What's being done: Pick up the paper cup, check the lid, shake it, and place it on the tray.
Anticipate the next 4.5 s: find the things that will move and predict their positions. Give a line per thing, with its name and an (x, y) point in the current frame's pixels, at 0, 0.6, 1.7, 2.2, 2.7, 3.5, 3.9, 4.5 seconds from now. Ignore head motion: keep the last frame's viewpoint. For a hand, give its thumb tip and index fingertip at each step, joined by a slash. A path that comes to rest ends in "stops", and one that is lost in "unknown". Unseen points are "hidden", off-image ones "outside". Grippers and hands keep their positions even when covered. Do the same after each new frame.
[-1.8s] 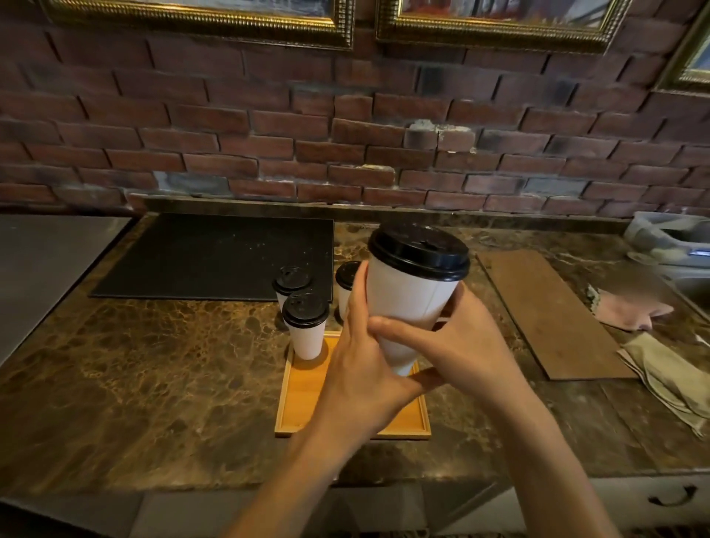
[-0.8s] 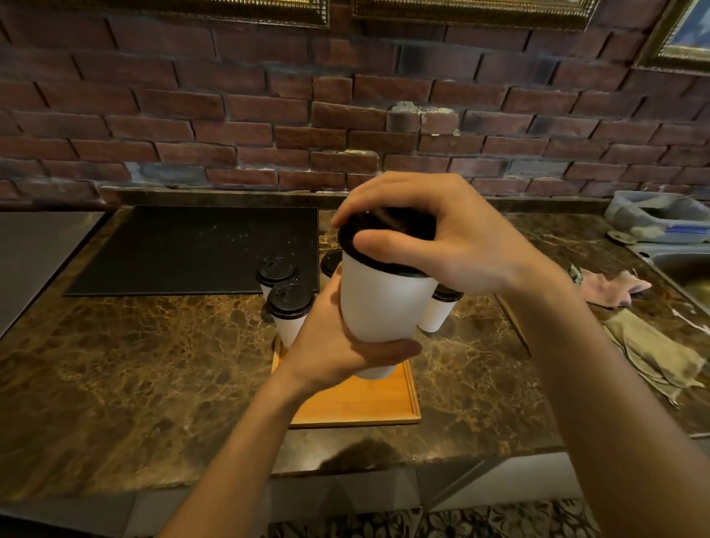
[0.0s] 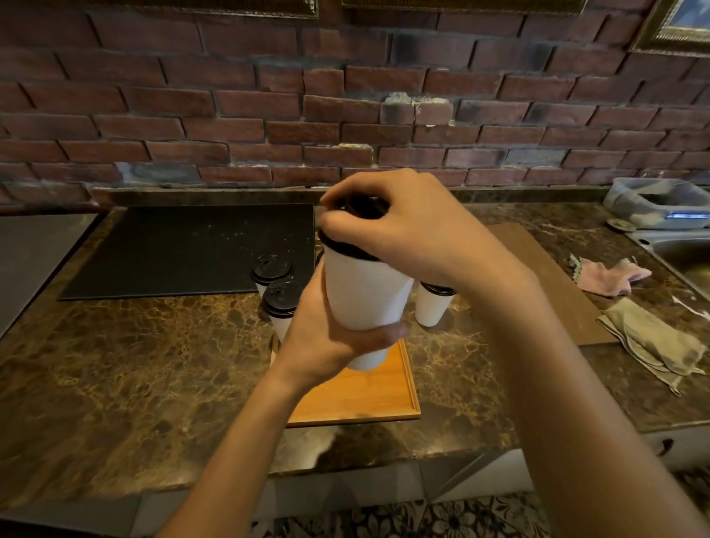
white paper cup with black lid: (366, 283) (360, 279) (340, 278) (344, 284) (353, 282) (359, 283) (352, 272) (351, 261)
left hand: (403, 327)/(372, 252) (397, 316)/(364, 243) (378, 323)/(340, 242) (361, 309)/(332, 263) (371, 342)/(375, 285) (370, 341)/(384, 281) (368, 329)/(372, 284) (373, 318)/(360, 270)
right hand: (318, 214)/(318, 205) (305, 207)/(326, 213) (359, 197)/(356, 155) (297, 306)/(354, 254) (308, 296)/(359, 247) (341, 302)/(337, 263) (326, 291)/(343, 241) (316, 276)/(359, 235)

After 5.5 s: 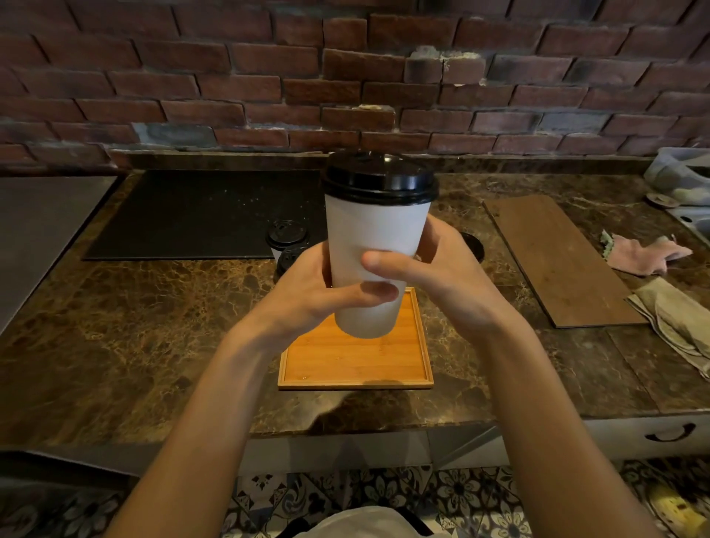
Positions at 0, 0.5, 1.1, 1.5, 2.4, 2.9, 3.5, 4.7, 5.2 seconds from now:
white paper cup with black lid: (375, 241) (369, 231) (375, 232) (383, 254) (379, 234) (382, 238) (375, 243) (375, 234) (371, 245)
left hand: (389, 293)/(396, 241) (382, 294)/(374, 232) (391, 298)/(386, 238) (395, 315)/(405, 254) (393, 291)/(383, 233) (400, 299)/(398, 238) (398, 302)/(405, 249) (392, 297)/(392, 238) (391, 309)/(396, 247)
right hand: (364, 262)/(365, 214) (335, 259)/(376, 202) (345, 253)/(379, 194) (374, 277)/(372, 218) (345, 250)/(385, 195) (364, 261)/(384, 200) (359, 262)/(368, 211) (347, 256)/(374, 192) (351, 269)/(363, 212)

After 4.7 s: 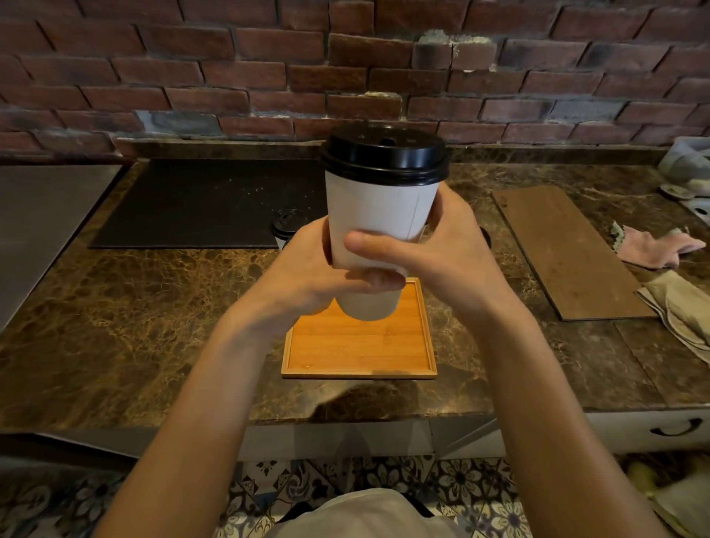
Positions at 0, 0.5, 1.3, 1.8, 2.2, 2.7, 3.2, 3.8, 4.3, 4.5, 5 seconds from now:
white paper cup with black lid: (378, 219) (375, 230) (365, 203) (379, 200) (378, 222) (371, 203) (372, 205) (376, 216) (372, 207) (372, 202) (380, 197)
left hand: (395, 283)/(396, 223) (394, 295)/(400, 233) (381, 253)/(378, 210) (391, 270)/(383, 210) (394, 289)/(402, 229) (388, 264)/(386, 217) (384, 262)/(377, 208) (390, 280)/(404, 225) (391, 269)/(392, 214) (388, 254)/(385, 207) (394, 262)/(384, 208)
right hand: (350, 241)/(378, 176) (354, 255)/(366, 197) (319, 224)/(384, 172) (342, 218)/(391, 158) (362, 252)/(373, 189) (339, 224)/(374, 174) (334, 217)/(384, 173) (362, 241)/(369, 191) (333, 226)/(373, 175) (329, 218)/(380, 172) (337, 208)/(387, 163)

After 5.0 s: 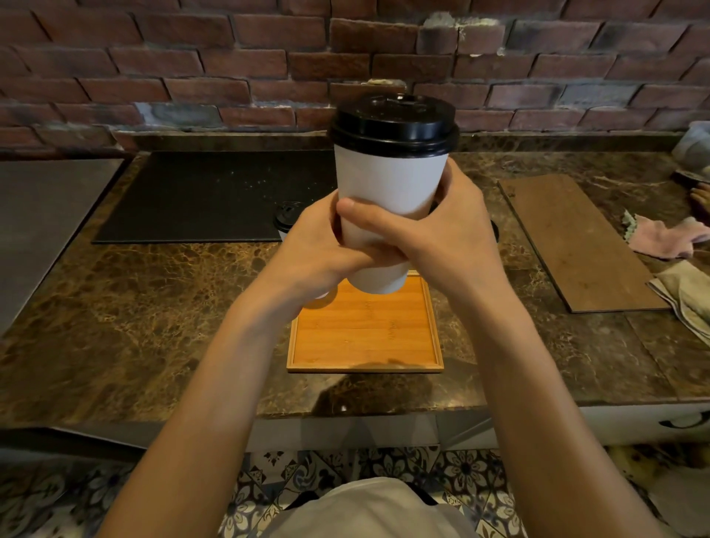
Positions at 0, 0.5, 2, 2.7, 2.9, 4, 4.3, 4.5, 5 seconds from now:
white paper cup with black lid: (387, 189) (385, 195) (378, 195) (374, 199) (372, 196) (379, 202) (380, 196) (380, 193) (389, 189)
left hand: (402, 256)/(391, 200) (397, 253)/(400, 207) (379, 249)/(394, 213) (383, 254)/(395, 219) (386, 256)/(389, 220) (386, 258)/(397, 210) (395, 255)/(390, 211) (399, 253)/(384, 211) (403, 249)/(397, 204)
right hand: (343, 201)/(394, 152) (361, 202)/(371, 170) (364, 204)/(370, 176) (345, 218)/(363, 180) (339, 211)/(373, 170) (369, 217)/(366, 182) (354, 206)/(377, 163) (348, 203)/(387, 159) (363, 197)/(388, 152)

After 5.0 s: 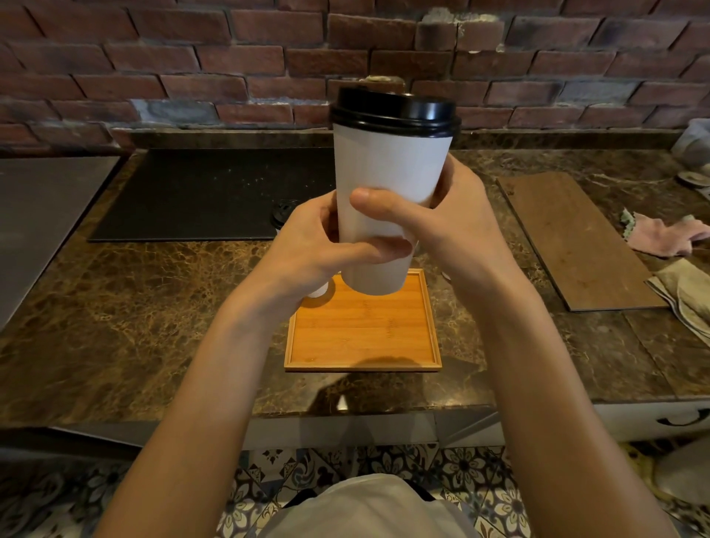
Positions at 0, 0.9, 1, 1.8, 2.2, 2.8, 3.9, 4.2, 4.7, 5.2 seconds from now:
white paper cup with black lid: (386, 187) (371, 188) (369, 191) (367, 231) (350, 300) (333, 312) (302, 326) stops
white paper cup with black lid: (283, 215) (283, 215) (283, 215) (283, 215) (283, 215) (283, 215) (283, 215) (283, 215) (284, 223) (278, 136)
left hand: (399, 249)/(394, 202) (381, 254)/(370, 205) (377, 252)/(366, 205) (311, 290)/(301, 249) (275, 326)/(261, 304) (273, 331)/(262, 310) (276, 327)/(261, 302) (276, 331)/(261, 305) (268, 320)/(261, 299) (277, 327)/(262, 303)
right hand: (358, 196)/(384, 150) (341, 201)/(378, 152) (337, 204)/(377, 155) (341, 260)/(379, 194) (329, 328)/(358, 277) (315, 337)/(340, 291) (341, 235)/(348, 205) (258, 218)/(276, 172) (280, 233)/(283, 195) (275, 151)/(278, 92)

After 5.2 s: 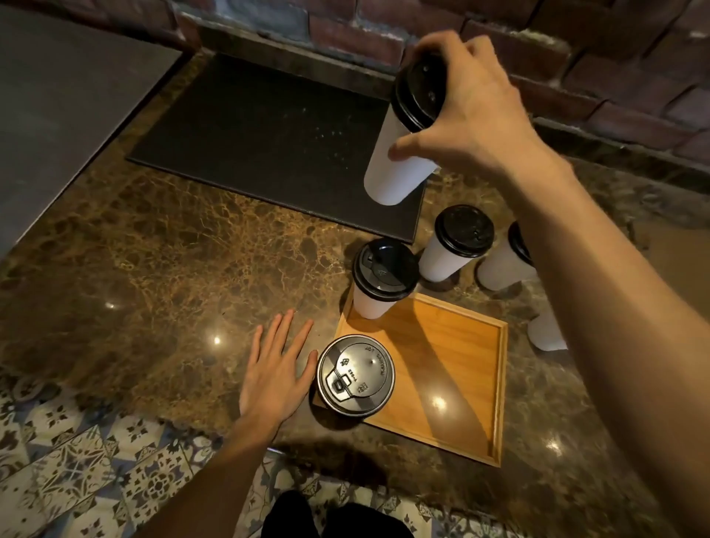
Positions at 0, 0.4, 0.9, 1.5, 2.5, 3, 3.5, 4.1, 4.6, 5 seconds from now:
white paper cup with black lid: (408, 131) (612, 201) outside outside hidden hidden hidden hidden hidden hidden
left hand: (315, 355)/(303, 315) (312, 360)/(306, 317) (304, 358)/(305, 323) outside/(553, 486) outside/(698, 477) outside outside unknown
right hand: (392, 146)/(425, 51) (551, 232)/outside outside/(707, 460) outside unknown

